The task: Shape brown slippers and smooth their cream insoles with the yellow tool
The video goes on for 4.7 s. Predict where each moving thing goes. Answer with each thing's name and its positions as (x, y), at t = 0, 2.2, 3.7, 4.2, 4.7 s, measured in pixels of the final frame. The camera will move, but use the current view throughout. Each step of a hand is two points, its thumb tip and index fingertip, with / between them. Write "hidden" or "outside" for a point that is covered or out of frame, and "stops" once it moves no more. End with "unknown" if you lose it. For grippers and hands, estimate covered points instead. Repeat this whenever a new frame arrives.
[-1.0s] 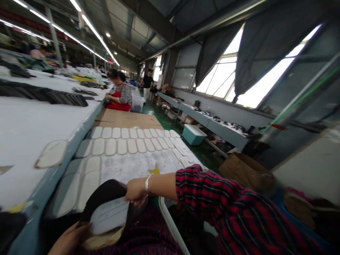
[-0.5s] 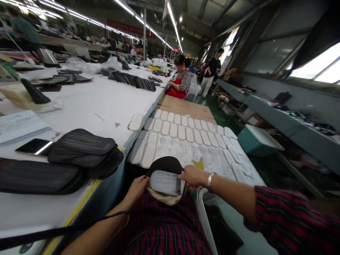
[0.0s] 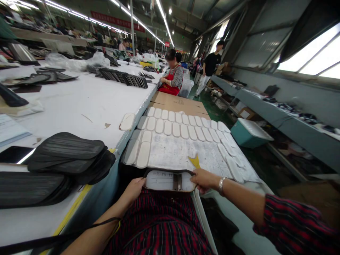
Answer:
left hand: (146, 178)/(147, 186) (149, 175)/(144, 176) (147, 171)/(142, 180) (150, 170)/(143, 177) (152, 187)/(144, 186)
right hand: (191, 180)/(190, 183) (190, 184)/(191, 186) (192, 183)/(194, 191) (193, 183)/(194, 194) (191, 191)/(195, 195)

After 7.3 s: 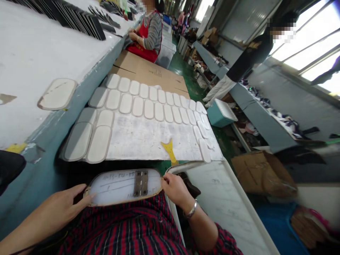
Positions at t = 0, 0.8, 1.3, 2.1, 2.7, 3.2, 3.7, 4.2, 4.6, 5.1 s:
brown slipper upper on a hinged oval mold: (124, 186) (129, 187) (126, 183) (131, 185) (126, 186) (128, 183) stops
left hand: (94, 191)/(90, 193) (93, 190)/(86, 199) (93, 187)/(84, 198) (80, 198)/(83, 199) (103, 174)/(106, 175) (104, 173)/(102, 179) (99, 207)/(96, 209) (87, 170)/(89, 156) (92, 162)/(100, 158) (94, 156)/(102, 150)
right hand: (165, 180)/(166, 186) (162, 181)/(164, 191) (163, 177)/(165, 188) (161, 183)/(163, 192) (157, 171)/(154, 171) (156, 170)/(158, 177) (153, 199)/(156, 198) (160, 181)/(159, 167) (161, 158)/(159, 158) (111, 145)/(109, 155)

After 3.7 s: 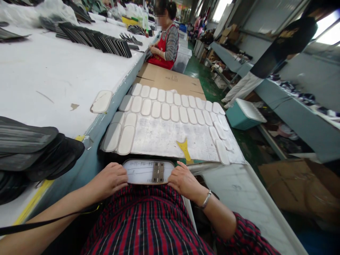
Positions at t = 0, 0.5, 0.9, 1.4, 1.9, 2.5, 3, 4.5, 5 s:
long cream oval insole: (126, 140) (126, 140) (126, 140) (127, 135) (147, 147) (171, 148) (178, 148) (151, 175) (150, 173)
short cream oval insole: (131, 120) (131, 120) (131, 120) (131, 120) (134, 129) (142, 136) stops
left hand: (128, 183)/(126, 185) (120, 156)/(120, 146) (121, 153)/(127, 150) (123, 148)/(128, 144) (131, 131)/(135, 127) (142, 133)/(145, 130) (145, 131)/(144, 131) (113, 164)/(123, 160) (128, 171)/(125, 162)
right hand: (169, 184)/(171, 184) (175, 169)/(174, 158) (176, 152)/(174, 152) (134, 140)/(133, 148) (149, 150)/(148, 150) (171, 153)/(169, 154) (180, 153)/(178, 153) (166, 187)/(166, 162) (162, 184)/(161, 160)

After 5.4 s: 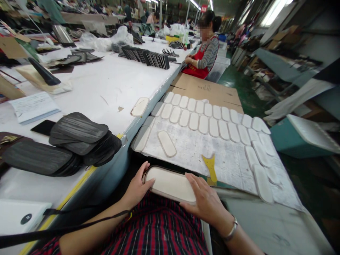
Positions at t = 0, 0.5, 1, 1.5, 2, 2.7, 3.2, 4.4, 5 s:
left hand: (153, 178)/(147, 162) (173, 217)/(186, 192) (170, 211)/(188, 191) (169, 210)/(188, 195) (167, 204)/(187, 193) (167, 208)/(187, 195) (169, 210)/(188, 193) (169, 212)/(188, 191) (165, 210)/(187, 191)
right hand: (184, 202)/(185, 175) (184, 209)/(188, 171) (249, 184)/(244, 175) (209, 191)/(209, 190) (197, 203)/(199, 190) (213, 201)/(210, 203) (205, 191)/(203, 196) stops

